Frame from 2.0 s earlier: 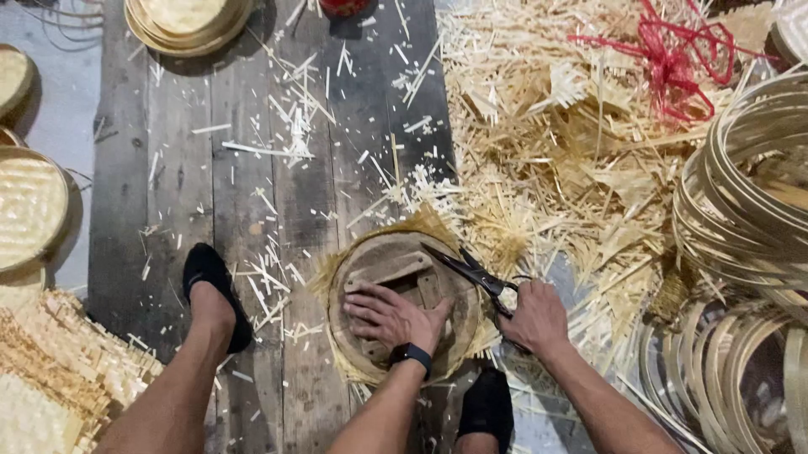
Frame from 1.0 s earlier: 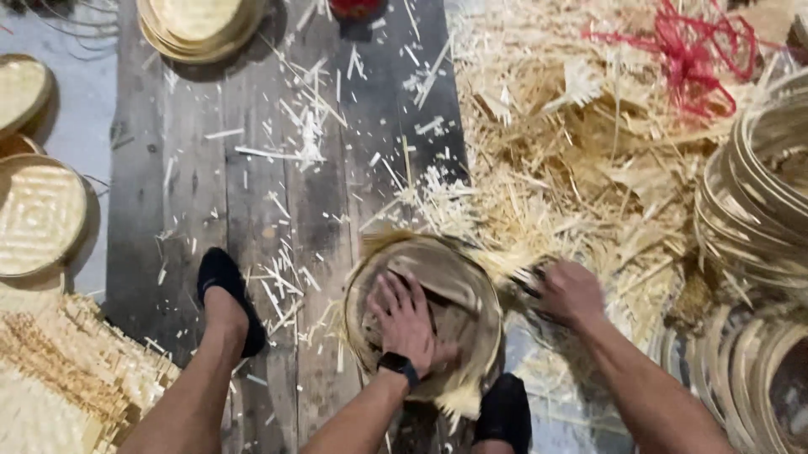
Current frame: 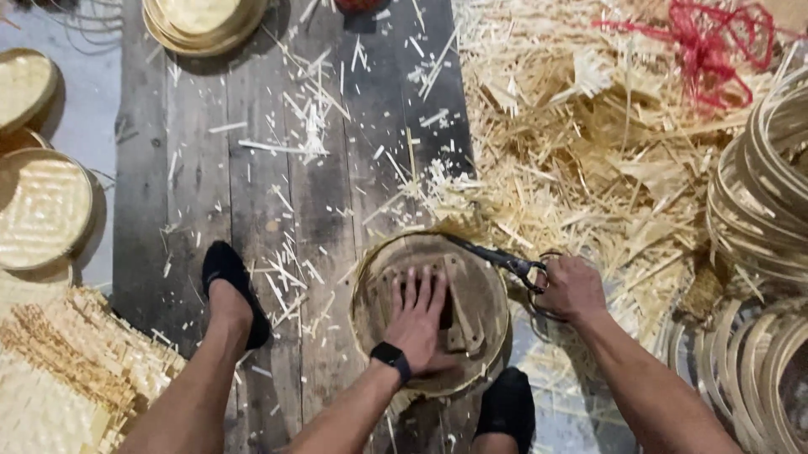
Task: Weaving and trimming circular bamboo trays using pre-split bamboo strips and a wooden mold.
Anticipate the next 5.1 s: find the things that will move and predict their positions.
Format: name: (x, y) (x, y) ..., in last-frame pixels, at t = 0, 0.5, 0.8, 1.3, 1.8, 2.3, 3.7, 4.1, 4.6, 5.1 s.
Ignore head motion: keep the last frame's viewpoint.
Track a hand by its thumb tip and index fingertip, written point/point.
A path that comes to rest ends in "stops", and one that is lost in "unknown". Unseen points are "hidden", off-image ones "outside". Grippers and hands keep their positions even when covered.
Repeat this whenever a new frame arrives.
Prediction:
black scissors: (508, 262) (521, 278) (495, 255) (485, 254) (479, 251) (484, 261) (487, 248) (486, 255) (482, 258) (495, 278)
round wooden mold: (429, 311) (428, 312) (430, 308) (429, 313) (423, 312) (418, 315) (423, 307) (423, 313) (423, 320) (423, 328)
round woven bamboo tray: (429, 311) (428, 312) (430, 308) (429, 313) (423, 312) (418, 315) (423, 307) (423, 313) (423, 320) (423, 328)
left hand: (425, 329)/(453, 275) (491, 320)/(438, 264) (484, 330)/(434, 268) (467, 362)/(450, 281) (437, 373)/(460, 302) (476, 331)/(431, 288) (472, 321)/(420, 271) (463, 353)/(440, 281) (440, 379)/(457, 309) (428, 387)/(462, 324)
right hand: (540, 278)/(554, 272) (553, 298)/(568, 301) (516, 281)/(538, 263) (519, 284)/(540, 266) (520, 276)/(536, 263) (514, 273)/(533, 271) (507, 283)/(531, 261) (518, 289)/(541, 269) (520, 295)/(532, 269) (520, 307)/(541, 281)

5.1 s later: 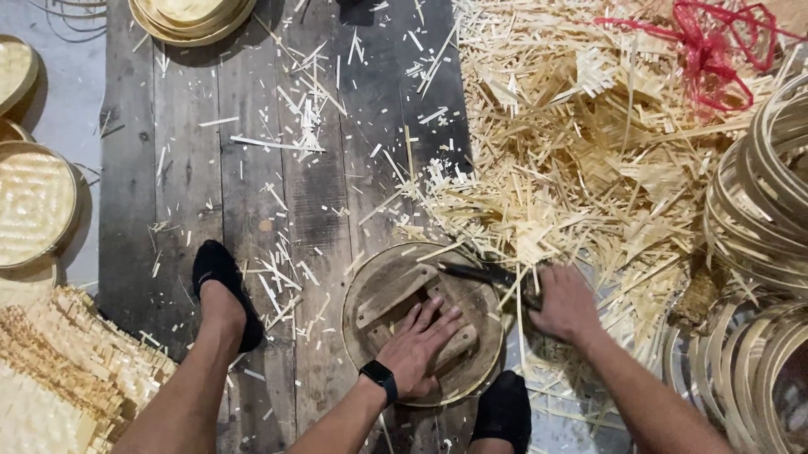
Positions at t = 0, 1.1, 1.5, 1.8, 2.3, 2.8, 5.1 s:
black scissors: (495, 275) (578, 263) stops
round wooden mold: (423, 324) (431, 335) (425, 326) (425, 322) (421, 314) (416, 323) (434, 294)
round woven bamboo tray: (423, 324) (431, 335) (425, 326) (425, 322) (421, 314) (416, 323) (434, 294)
straw hand broom: hidden hidden hidden hidden (717, 302) (735, 300) hidden
left hand: (427, 383)/(462, 320) (470, 262)/(449, 254) (380, 263)/(380, 261) (364, 281)/(359, 279) (365, 360)/(357, 356) (360, 363)/(349, 357) (377, 296)/(378, 298)
right hand: (519, 305)/(540, 279) (501, 321)/(503, 327) (500, 351)/(503, 345) (506, 341)/(506, 336) (490, 354)/(501, 356) (674, 311)/(750, 310) unknown

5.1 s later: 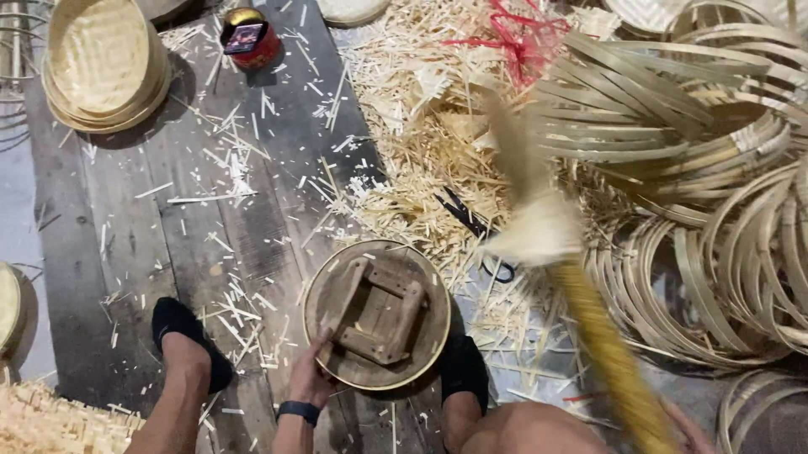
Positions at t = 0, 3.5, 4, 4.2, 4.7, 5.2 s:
round wooden mold: (376, 315) hidden hidden hidden (196, 303) (286, 298)
round woven bamboo tray: (376, 315) hidden hidden hidden (197, 301) (286, 294)
straw hand broom: hidden (248, 211) (371, 271) (496, 114) (571, 352) (475, 76)

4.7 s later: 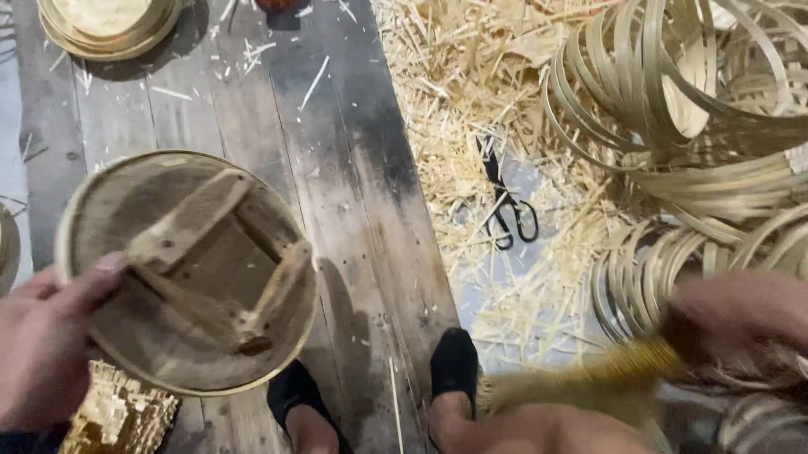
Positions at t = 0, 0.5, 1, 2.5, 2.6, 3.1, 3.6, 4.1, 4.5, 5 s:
round wooden mold: (189, 271) (290, 270) (365, 274) (369, 287) (356, 287) (432, 247) (426, 275) (389, 277) (397, 266) (381, 260)
round woven bamboo tray: (189, 271) (288, 266) (366, 274) (369, 287) (357, 286) (163, 233) (129, 210) (129, 210) (129, 210) (126, 170)
straw hand broom: (587, 378) (549, 48) (723, 45) (516, 3) stops
left hand: (117, 266)/(131, 269) (224, 266)/(232, 268) (310, 306)/(321, 296) (291, 293)/(311, 285) (287, 290)/(300, 278) (201, 291)/(214, 282) (145, 383)/(50, 339) outside (178, 324)/(150, 284) (187, 234)/(192, 225)
right hand: (655, 306)/(648, 290) (674, 76)/(666, 49) (772, 161)/(774, 159) (345, 284)/(362, 275) (343, 284)/(357, 281) (518, 258)/(482, 242) (524, 272)/(493, 263) (434, 305)/(439, 306) (453, 308)/(455, 309) (437, 322)/(444, 313)

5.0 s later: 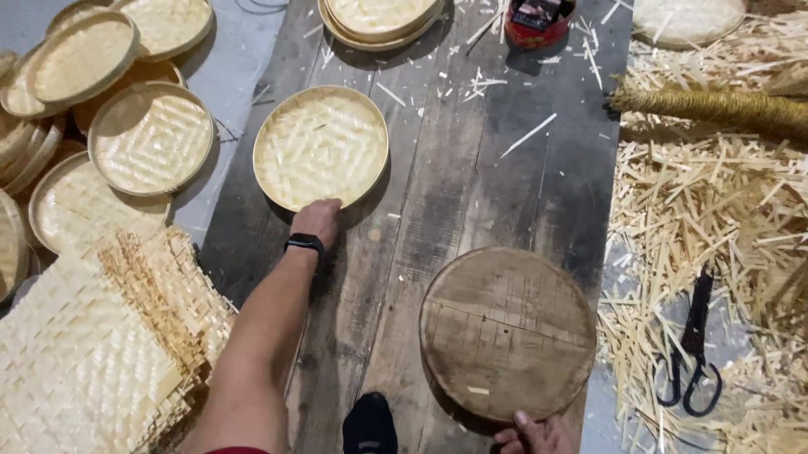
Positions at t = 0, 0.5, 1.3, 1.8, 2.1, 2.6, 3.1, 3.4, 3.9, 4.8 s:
round woven bamboo tray: (321, 149) (327, 164) stops
square woven bamboo mat: (82, 366) (66, 385) (146, 357) (484, 340) (496, 334) (490, 333) (537, 358) (486, 324) (465, 332) (494, 341)
left hand: (331, 216)/(338, 209) (202, 429)/(161, 349) (169, 300)/(166, 303) (496, 444)/(493, 425) (430, 323)/(398, 297) (416, 311)/(401, 305) (525, 434)/(533, 424) (409, 312)/(390, 296) (400, 315)/(377, 298) (480, 292)/(442, 261)
right hand: (518, 413)/(526, 404) (553, 400)/(547, 404) (550, 426)/(533, 433) (612, 371)/(576, 362) (567, 370)/(569, 362) (488, 381)/(498, 338) (502, 379)/(500, 349) (482, 373)/(489, 331) outside outside

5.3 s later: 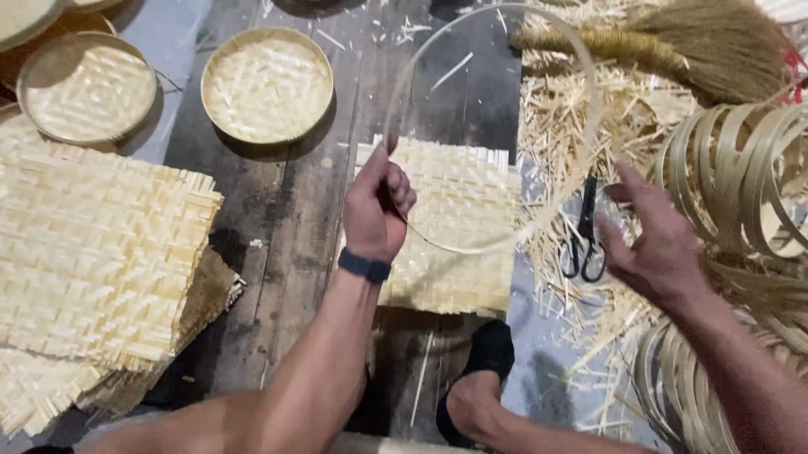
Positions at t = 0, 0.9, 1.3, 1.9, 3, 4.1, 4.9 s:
square woven bamboo mat: (436, 230) (436, 230) (436, 230) (436, 230) (447, 215) (431, 257) (416, 232)
bamboo hoop: (490, 129) (429, 229) (427, 225) (427, 232) (445, 231) (432, 264) (415, 236)
left hand: (381, 150)/(402, 139) (355, 218)/(349, 214) (359, 226)/(351, 214) (358, 233)/(349, 224) (447, 151)/(442, 147) (425, 175)/(414, 184) (341, 207)/(336, 214)
right hand: (599, 213)/(611, 156) (499, 224)/(506, 205) (492, 223)/(502, 216) (494, 227)/(503, 224) (395, 301)/(401, 256) (487, 202)/(485, 229) (593, 216)/(596, 230)

